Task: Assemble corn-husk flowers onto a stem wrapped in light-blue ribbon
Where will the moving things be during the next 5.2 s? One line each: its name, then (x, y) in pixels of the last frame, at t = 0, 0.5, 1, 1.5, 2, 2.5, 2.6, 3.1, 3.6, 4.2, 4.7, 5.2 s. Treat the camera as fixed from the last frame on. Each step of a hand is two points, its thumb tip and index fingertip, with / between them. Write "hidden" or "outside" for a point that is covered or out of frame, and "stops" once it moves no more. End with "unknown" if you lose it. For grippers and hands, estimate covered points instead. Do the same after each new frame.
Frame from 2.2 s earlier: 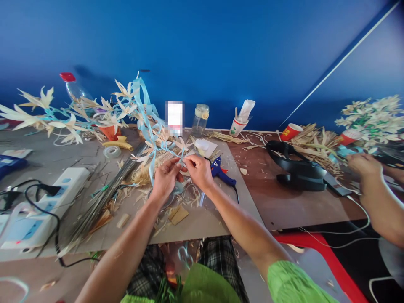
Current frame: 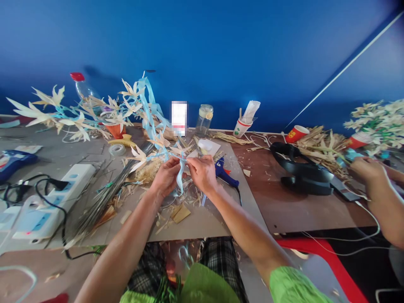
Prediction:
corn-husk flower sprig with blue-wrapped stem: (165, 152) (167, 151) (165, 154) (156, 153) (158, 154) (162, 153) (161, 153) (164, 156) (161, 153) (166, 156) (163, 152) (168, 153)
left hand: (187, 164)/(184, 162) (180, 159)/(182, 160) (182, 160)/(180, 164) (173, 156)/(173, 159) (175, 158)/(176, 163) (182, 163)/(186, 166) (181, 163)/(184, 168) (182, 169)/(183, 176) (184, 167)/(185, 173) (180, 166)/(179, 172) (175, 159)/(176, 165) (180, 161)/(181, 167)
right hand: (189, 162)/(185, 164) (191, 160)/(187, 163) (188, 162)/(185, 164) (181, 170)/(180, 169) (175, 173)/(179, 177) (189, 166)/(184, 163) (190, 165)/(182, 161) (228, 152)/(197, 142) (219, 121)/(202, 130) (195, 138)/(192, 152) (203, 145)/(200, 144) (183, 170)/(186, 176)

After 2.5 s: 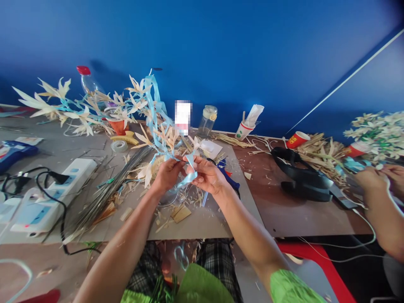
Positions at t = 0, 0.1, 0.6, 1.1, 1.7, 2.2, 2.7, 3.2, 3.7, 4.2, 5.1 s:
corn-husk flower sprig with blue-wrapped stem: (165, 151) (165, 152) (167, 154) (165, 151) (170, 154) (167, 151) (172, 151) (182, 148) (201, 126) (180, 141) (217, 117)
long curly light-blue ribbon: (155, 123) (156, 123) (157, 127) (156, 127) (154, 126) (151, 124) (153, 123) (157, 128) (159, 123) (156, 123) (171, 109)
left hand: (185, 162)/(189, 165) (184, 163)/(187, 168) (185, 168)/(186, 176) (188, 167)/(188, 173) (184, 165)/(183, 172) (179, 158)/(180, 164) (184, 160)/(184, 166) (172, 158)/(178, 154) (167, 152)/(173, 150) (163, 87)/(161, 92) (169, 148)/(167, 142)
right hand: (193, 165)/(188, 163) (194, 165)/(186, 160) (235, 153)/(203, 142) (226, 122)/(208, 130) (200, 138)/(196, 152) (207, 145)/(203, 144) (186, 169)/(189, 175) (213, 155)/(208, 156) (224, 149)/(220, 150) (211, 161)/(209, 168) (238, 147)/(230, 148)

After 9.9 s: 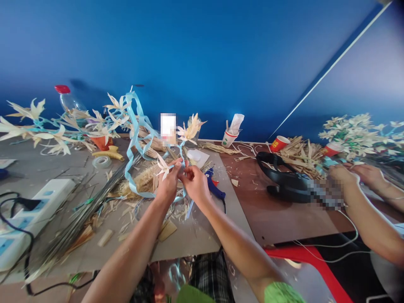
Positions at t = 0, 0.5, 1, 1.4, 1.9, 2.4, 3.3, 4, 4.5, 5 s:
corn-husk flower sprig with blue-wrapped stem: (181, 151) (181, 153) (179, 154) (185, 154) (186, 156) (187, 161) (188, 162) (188, 161) (177, 155) (184, 158)
left hand: (181, 162)/(182, 159) (182, 163)/(183, 161) (180, 163)/(181, 160) (184, 165)/(185, 162) (184, 163)/(185, 162) (183, 163)/(184, 165) (183, 164)/(186, 163) (188, 166)/(189, 168) (182, 167)/(181, 168) (187, 171)/(188, 172)
right hand: (180, 174)/(183, 174) (184, 173)/(186, 173) (190, 168)/(187, 173) (186, 170)/(186, 173) (189, 169)/(195, 173) (185, 181)/(185, 176) (185, 178)/(188, 176) (184, 175)/(185, 177) (184, 177)/(182, 180) (183, 178)/(186, 177)

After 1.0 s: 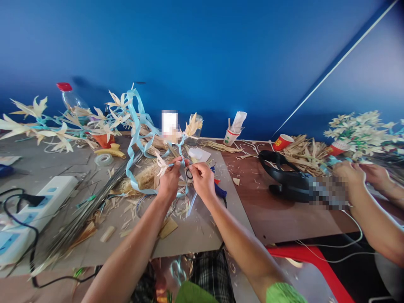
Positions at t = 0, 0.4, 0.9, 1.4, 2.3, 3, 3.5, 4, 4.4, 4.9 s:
corn-husk flower sprig with blue-wrapped stem: (181, 151) (187, 152) (188, 155) (189, 159) (190, 160) (189, 159) (179, 153) (186, 156) (188, 155) (174, 153)
long curly light-blue ribbon: (131, 151) (133, 151) (133, 151) (134, 152) (134, 152) (134, 152) (136, 149) (139, 149) (141, 148) (141, 143)
left hand: (182, 161)/(183, 158) (185, 163)/(186, 160) (185, 162)/(187, 161) (185, 161)/(186, 163) (185, 162)/(188, 161) (189, 164)/(191, 166) (184, 165)/(183, 166) (189, 169)/(190, 170) (190, 168)/(191, 171) (190, 165)/(188, 169)
right hand: (191, 166)/(189, 172) (188, 168)/(188, 171) (191, 167)/(197, 171) (187, 179)/(187, 175) (186, 176)/(190, 174) (186, 174)/(186, 175) (185, 175)/(184, 178) (185, 176)/(188, 175) unknown

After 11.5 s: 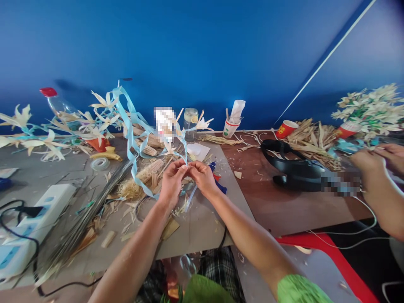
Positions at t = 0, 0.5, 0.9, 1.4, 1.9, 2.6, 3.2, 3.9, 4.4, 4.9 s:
corn-husk flower sprig with blue-wrapped stem: (183, 148) (177, 150) (187, 152) (188, 147) (188, 151) (179, 152) (176, 153) (177, 154) (176, 152) (177, 150)

